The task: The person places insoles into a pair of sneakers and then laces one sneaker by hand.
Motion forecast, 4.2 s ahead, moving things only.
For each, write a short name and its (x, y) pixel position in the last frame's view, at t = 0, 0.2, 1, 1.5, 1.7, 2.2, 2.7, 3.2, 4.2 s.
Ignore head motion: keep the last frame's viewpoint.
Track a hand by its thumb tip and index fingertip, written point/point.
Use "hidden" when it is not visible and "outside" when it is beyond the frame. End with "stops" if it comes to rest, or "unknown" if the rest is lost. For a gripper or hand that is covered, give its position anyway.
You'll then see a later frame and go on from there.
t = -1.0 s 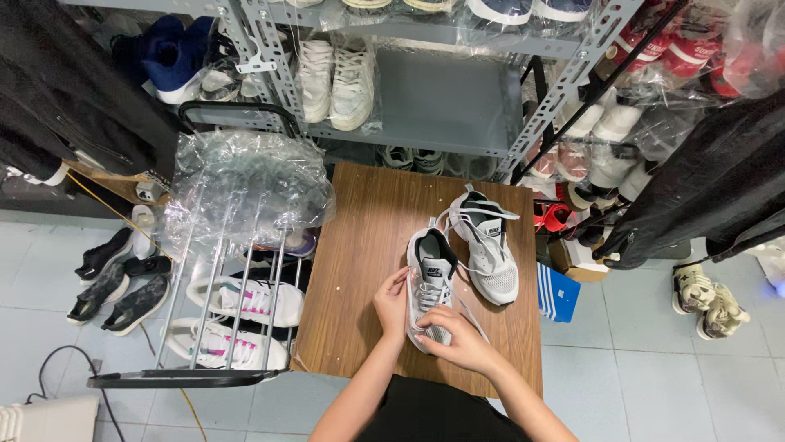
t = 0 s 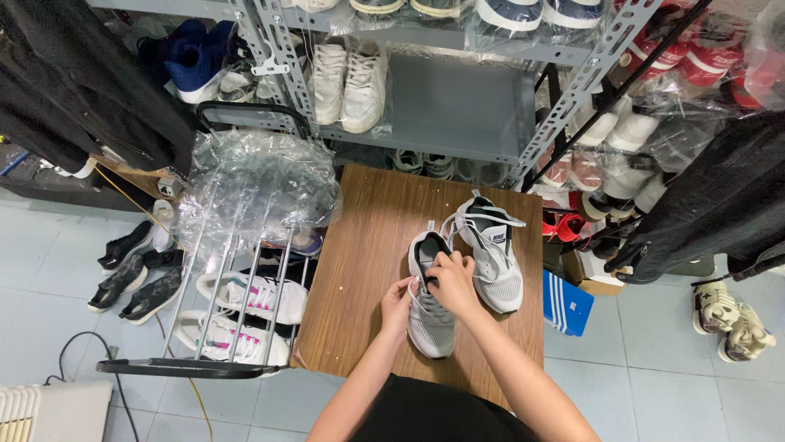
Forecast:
light grey shoelace: (424, 301) (424, 300) (443, 288) (451, 306) (444, 303) (446, 286) (467, 290) (465, 293) (459, 292)
left hand: (414, 283)/(415, 280) (413, 281)/(414, 279) (422, 283)/(422, 271) (454, 297)/(456, 289) (451, 285)/(442, 284) (382, 268)/(382, 269) (464, 290)/(466, 284) (451, 282)/(453, 287) (451, 276)/(454, 269)
right hand: (430, 286)/(429, 278) (427, 287)/(428, 282) (528, 262)/(525, 268) (455, 353)/(460, 357) (462, 347)/(465, 349) (499, 295)/(501, 292) (487, 298)/(492, 291) (487, 294)/(492, 282) (468, 268)/(474, 264)

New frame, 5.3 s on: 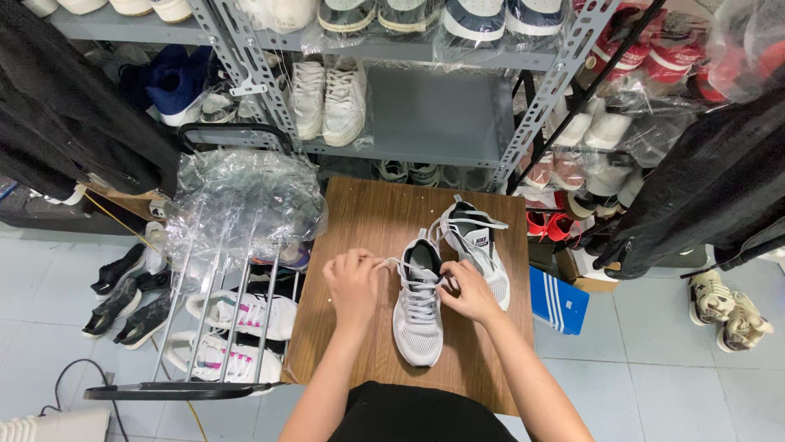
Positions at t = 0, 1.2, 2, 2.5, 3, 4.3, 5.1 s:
light grey shoelace: (421, 287) (416, 288) (405, 288) (408, 300) (417, 296) stops
left hand: (379, 266)/(379, 262) (387, 282)/(382, 276) (378, 281)/(376, 273) (391, 283)/(391, 273) (403, 277)/(403, 269) (408, 278)/(406, 271) (410, 277)/(414, 268)
right hand: (439, 290)/(445, 272) (458, 308)/(464, 295) (416, 295)/(415, 293) (405, 327)/(404, 307) (397, 336)/(395, 320) (420, 286)/(420, 277) (420, 280)/(421, 274)

